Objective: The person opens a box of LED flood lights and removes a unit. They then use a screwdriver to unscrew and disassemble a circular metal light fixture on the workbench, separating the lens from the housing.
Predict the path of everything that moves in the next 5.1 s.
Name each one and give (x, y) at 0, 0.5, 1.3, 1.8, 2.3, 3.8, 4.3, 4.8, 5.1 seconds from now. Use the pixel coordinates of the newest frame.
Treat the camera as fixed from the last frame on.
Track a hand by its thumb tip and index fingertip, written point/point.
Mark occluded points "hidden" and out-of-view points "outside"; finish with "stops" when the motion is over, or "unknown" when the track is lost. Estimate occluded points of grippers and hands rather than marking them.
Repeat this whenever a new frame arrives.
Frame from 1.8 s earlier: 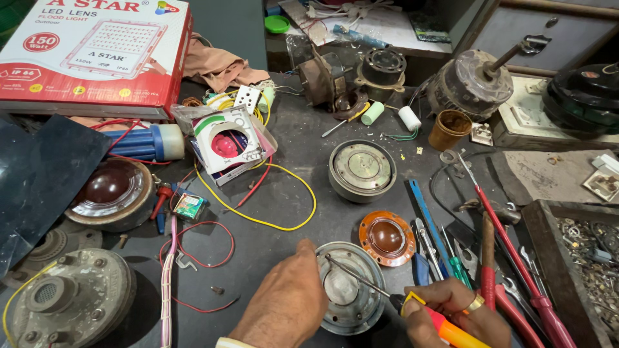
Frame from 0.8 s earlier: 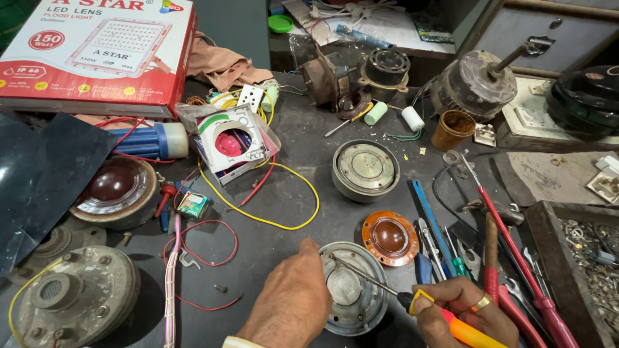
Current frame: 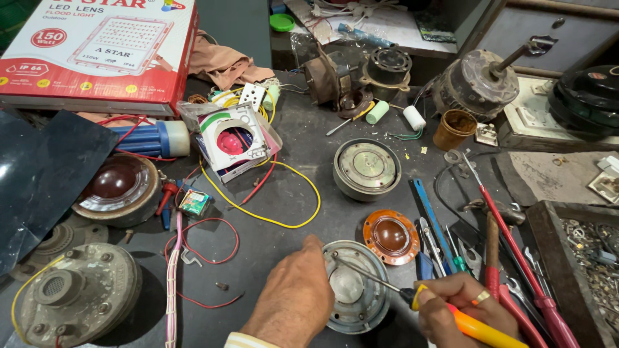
left hand: (312, 274)/(308, 252) (313, 280)/(308, 252) (313, 275)/(310, 253) (315, 274)/(312, 257) (314, 273)/(311, 258) (322, 281)/(316, 256) stops

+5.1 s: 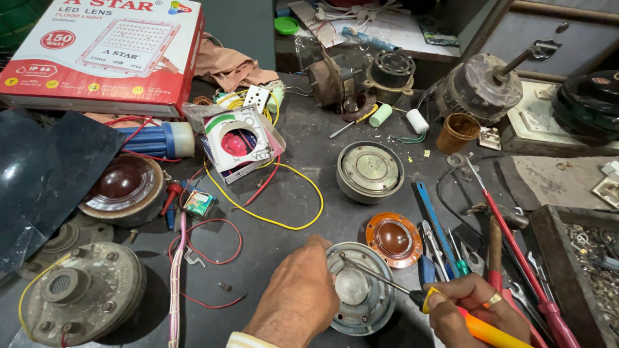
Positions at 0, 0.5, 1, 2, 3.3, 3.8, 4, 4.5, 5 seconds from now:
soldering iron with yellow and red handle: (434, 304) (432, 306) (434, 305) (434, 304) (435, 301) (437, 302) (438, 300) (447, 301) (439, 302)
right hand: (437, 300)/(438, 298) (433, 303)/(435, 299) (437, 304)/(437, 299) (435, 300)/(435, 297) (436, 294)/(437, 297) (438, 296)/(442, 296) (439, 292)/(443, 294) (450, 292)/(447, 292) (441, 292)/(442, 292)

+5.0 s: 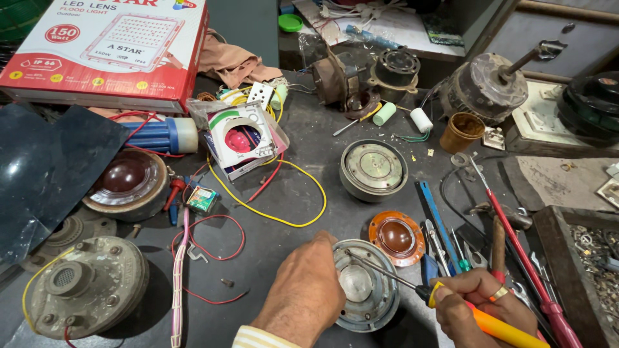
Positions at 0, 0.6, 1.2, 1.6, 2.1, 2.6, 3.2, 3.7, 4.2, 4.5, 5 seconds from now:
soldering iron with yellow and red handle: (442, 301) (443, 300) (442, 302) (440, 299) (440, 299) (441, 298) outside outside (611, 246) stops
right hand: (444, 291)/(445, 291) (445, 289)/(446, 290) (442, 293)/(447, 293) (440, 295)/(446, 295) (440, 294)/(445, 295) (443, 291)/(446, 291) outside outside (472, 258)/(473, 251) (489, 256)/(500, 258) (461, 270)/(471, 261)

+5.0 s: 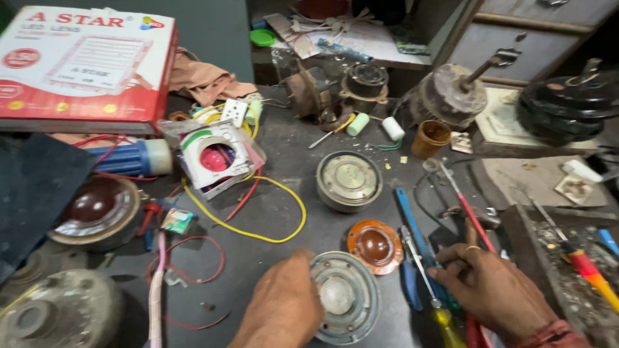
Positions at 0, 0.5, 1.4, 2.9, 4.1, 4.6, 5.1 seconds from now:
small green-handled screwdriver: (441, 271) (431, 247) (396, 288) (398, 293) (397, 290) (392, 292) (396, 298)
left hand: (313, 289)/(308, 260) (313, 287)/(314, 260) (315, 290)/(310, 271) stops
right hand: (435, 277)/(445, 267) (437, 238)/(442, 219) (376, 288)/(365, 278) (379, 291)/(367, 283) (377, 288)/(366, 280) (372, 290)/(363, 279) (370, 295)/(364, 286)

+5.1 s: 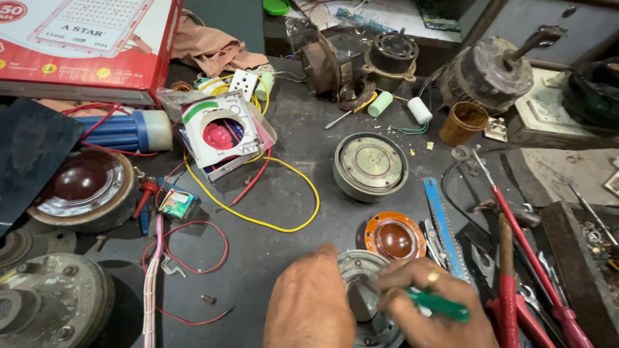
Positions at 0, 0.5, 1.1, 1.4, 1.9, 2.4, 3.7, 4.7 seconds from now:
round silver metal cover plate: (362, 300) (364, 301) (364, 300) (364, 300) (350, 275) (342, 297) (335, 295) (336, 291)
small green-handled screwdriver: (421, 299) (425, 283) (438, 271) (421, 278) (449, 311) (438, 299) (425, 307) (429, 304)
left hand: (331, 287)/(327, 265) (329, 287)/(330, 264) (337, 285)/(332, 262) (338, 285)/(332, 261) (323, 264)/(312, 243) (337, 298)/(314, 231) (334, 271)/(305, 262) (332, 269)/(303, 266)
right hand: (389, 292)/(383, 282) (399, 283)/(386, 275) (415, 265)/(394, 262) (398, 270)/(380, 269) (421, 311)/(412, 302) (409, 294)/(400, 282) (399, 297)/(388, 293) (402, 295)/(390, 288)

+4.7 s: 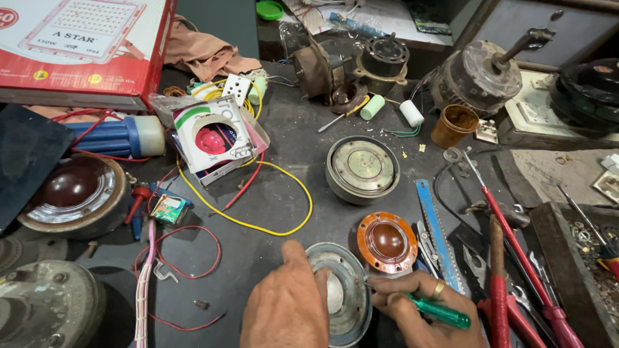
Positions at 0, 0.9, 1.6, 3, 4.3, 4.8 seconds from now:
small green-handled screwdriver: (421, 304) (414, 303) (415, 296) (408, 293) (407, 290) (415, 285)
left hand: (324, 272)/(295, 269) (324, 269)/(294, 265) (311, 275)/(283, 274) (317, 288)/(280, 266) (325, 292)/(293, 263) (327, 294)/(302, 265)
right hand: (394, 296)/(382, 289) (390, 291)/(375, 282) (391, 289)/(381, 269) (383, 288)/(375, 276) (380, 283)/(370, 272) (387, 281)/(378, 271)

